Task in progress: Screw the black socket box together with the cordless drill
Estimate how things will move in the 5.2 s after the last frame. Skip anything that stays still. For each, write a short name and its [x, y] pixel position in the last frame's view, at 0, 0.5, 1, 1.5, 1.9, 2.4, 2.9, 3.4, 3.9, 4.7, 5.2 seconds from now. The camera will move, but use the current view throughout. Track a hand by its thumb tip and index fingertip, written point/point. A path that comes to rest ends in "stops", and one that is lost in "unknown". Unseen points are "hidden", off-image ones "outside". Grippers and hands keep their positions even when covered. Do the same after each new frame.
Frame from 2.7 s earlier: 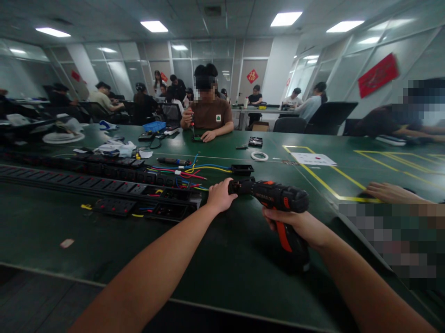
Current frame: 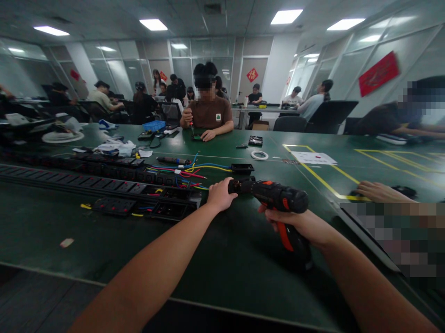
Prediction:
right hand: [264, 213]/[263, 211] [273, 210]/[268, 208] [273, 210]/[270, 208] [271, 206]/[268, 209] [270, 207]/[273, 214] [270, 208]/[276, 215] [270, 207]/[271, 211] [269, 208]/[267, 211] [268, 209]/[271, 212] [268, 209]/[273, 217] [269, 209]/[271, 213]

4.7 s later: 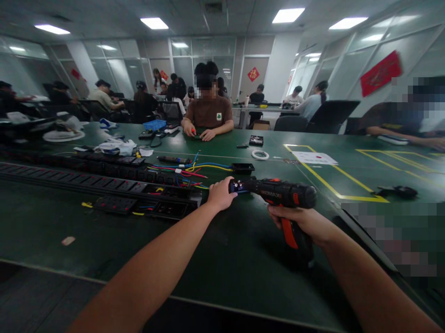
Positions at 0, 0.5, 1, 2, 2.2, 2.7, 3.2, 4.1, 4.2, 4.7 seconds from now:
right hand: [267, 208]/[272, 216] [268, 208]/[270, 213] [269, 209]/[268, 212] [266, 209]/[270, 214] [267, 208]/[271, 214] [267, 210]/[274, 216] [267, 210]/[272, 216] [268, 209]/[268, 211] [268, 209]/[266, 210] [271, 211]/[262, 209]

